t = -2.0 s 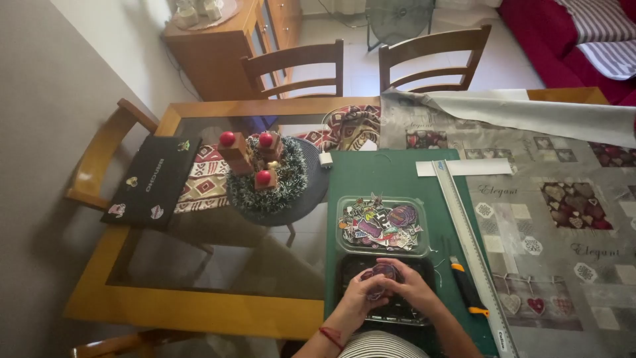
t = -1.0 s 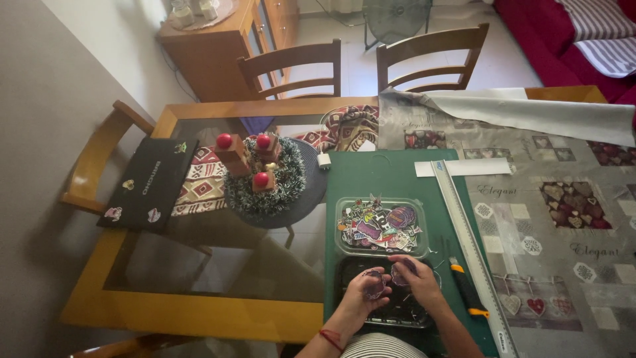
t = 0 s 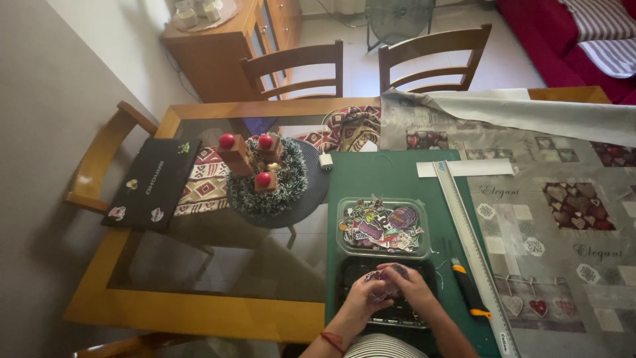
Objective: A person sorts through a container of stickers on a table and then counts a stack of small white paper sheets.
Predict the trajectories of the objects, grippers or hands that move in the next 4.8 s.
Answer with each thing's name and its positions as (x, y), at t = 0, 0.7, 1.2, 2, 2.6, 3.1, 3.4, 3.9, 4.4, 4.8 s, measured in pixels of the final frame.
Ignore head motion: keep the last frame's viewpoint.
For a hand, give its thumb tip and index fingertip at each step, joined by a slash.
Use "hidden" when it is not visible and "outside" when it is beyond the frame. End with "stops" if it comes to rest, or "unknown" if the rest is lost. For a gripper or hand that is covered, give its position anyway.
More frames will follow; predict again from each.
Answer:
right hand: (386, 271)/(377, 272) (403, 259)/(393, 257) (379, 275)/(372, 272) (395, 263)/(384, 262) (385, 272)/(375, 270) (387, 270)/(377, 270) (389, 265)/(378, 267) (396, 264)/(387, 261) (398, 265)/(392, 257) (382, 272)/(374, 269)

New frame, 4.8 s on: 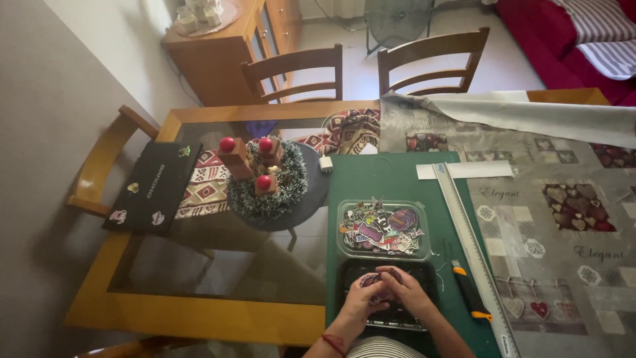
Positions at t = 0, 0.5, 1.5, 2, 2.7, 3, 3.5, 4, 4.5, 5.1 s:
stack of purple stickers: (379, 283) (383, 285) (380, 281) (379, 267) (378, 265) (382, 264) (377, 271) (378, 267) (384, 266) (380, 263)
left hand: (387, 278)/(387, 276) (384, 279)/(385, 276) (380, 271)/(386, 272) (382, 257)/(379, 257) (383, 257)/(381, 253) (381, 258)/(384, 259) (379, 261)/(382, 259) (385, 261)/(384, 261) (387, 259)/(389, 258) (377, 258)/(382, 253)
right hand: (383, 274)/(375, 271) (386, 277)/(378, 275) (382, 278)/(379, 270) (403, 258)/(396, 244) (385, 259)/(382, 253) (382, 267)/(378, 260) (404, 255)/(394, 242) (385, 258)/(379, 256) (388, 258)/(384, 255) (403, 247)/(393, 246)

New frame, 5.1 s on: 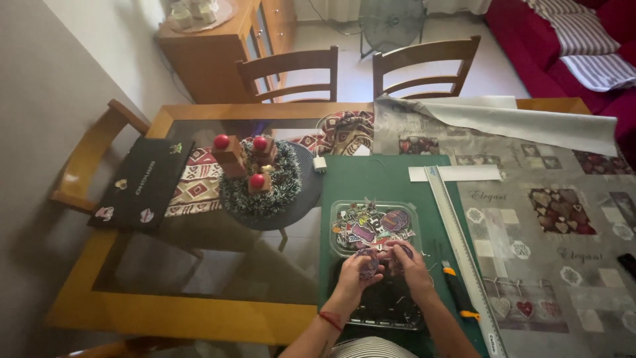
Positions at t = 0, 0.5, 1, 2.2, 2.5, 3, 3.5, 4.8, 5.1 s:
left hand: (370, 257)/(374, 252) (375, 256)/(379, 253) (385, 258)/(386, 256) (385, 259)/(388, 252) (369, 255)/(372, 247) (383, 262)/(382, 253) (371, 252)/(377, 249) (375, 258)/(378, 250) (379, 254)/(379, 251)
right hand: (395, 246)/(385, 246) (396, 248)/(385, 247) (378, 252)/(373, 248) (381, 248)/(374, 247) (388, 243)/(382, 235) (376, 252)/(369, 246) (398, 242)/(388, 236) (392, 243)/(382, 241) (372, 252)/(368, 245)

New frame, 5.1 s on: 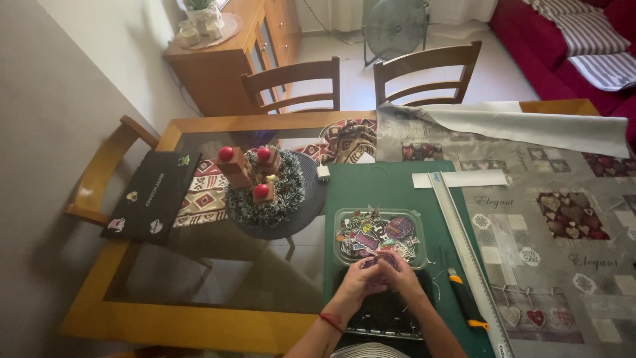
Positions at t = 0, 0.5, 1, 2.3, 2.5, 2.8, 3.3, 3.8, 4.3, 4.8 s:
stack of purple stickers: (379, 264) (377, 270) (377, 274) (374, 271) (375, 272) (380, 273) (371, 276) (373, 271) stops
left hand: (386, 264)/(386, 261) (381, 263)/(382, 261) (381, 263)/(387, 261) (377, 262)/(382, 261) (379, 265)/(384, 263) (382, 268)/(386, 267) (373, 272)/(379, 263) (386, 277)/(388, 268) (376, 269)/(378, 263) (386, 272)/(386, 267)
right hand: (379, 262)/(375, 254) (377, 265)/(370, 264) (390, 259)/(382, 261) (378, 268)/(376, 256) (381, 266)/(377, 256) (384, 264)/(379, 259) (401, 252)/(391, 253) (375, 267)/(370, 259) (397, 256)/(390, 248) (376, 266)/(368, 262)

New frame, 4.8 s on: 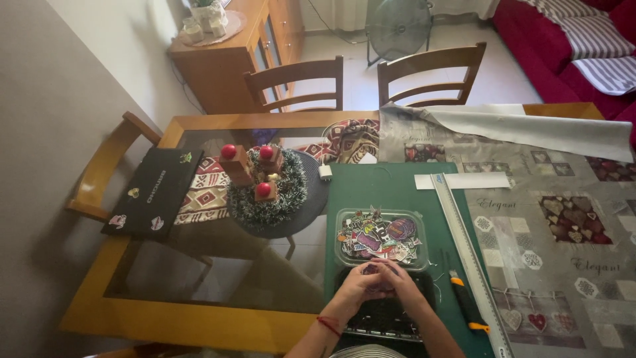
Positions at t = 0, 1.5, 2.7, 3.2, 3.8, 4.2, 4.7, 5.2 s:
left hand: (388, 273)/(388, 267) (381, 270)/(382, 264) (374, 273)/(382, 261) (387, 274)/(388, 265) (373, 272)/(380, 260) (381, 269)/(383, 263) (379, 269)/(382, 266) (375, 274)/(377, 263)
right hand: (378, 266)/(369, 262) (400, 256)/(392, 253) (388, 261)/(385, 257) (382, 264)/(374, 264) (401, 260)/(396, 252) (374, 276)/(371, 258) (382, 267)/(378, 257) (395, 258)/(395, 247)

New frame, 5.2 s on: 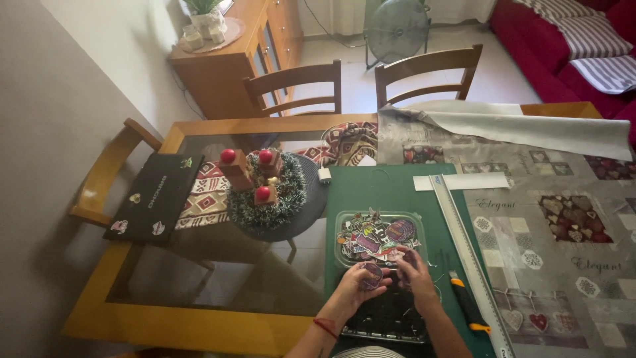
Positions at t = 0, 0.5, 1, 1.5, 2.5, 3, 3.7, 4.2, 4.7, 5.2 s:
right hand: (395, 260)/(395, 248) (379, 265)/(376, 264) (387, 264)/(380, 266) (396, 260)/(388, 260) (376, 269)/(369, 265) (398, 264)/(393, 253) (375, 271)/(372, 264) (392, 266)/(386, 258) (384, 267)/(380, 259) (384, 267)/(378, 259)

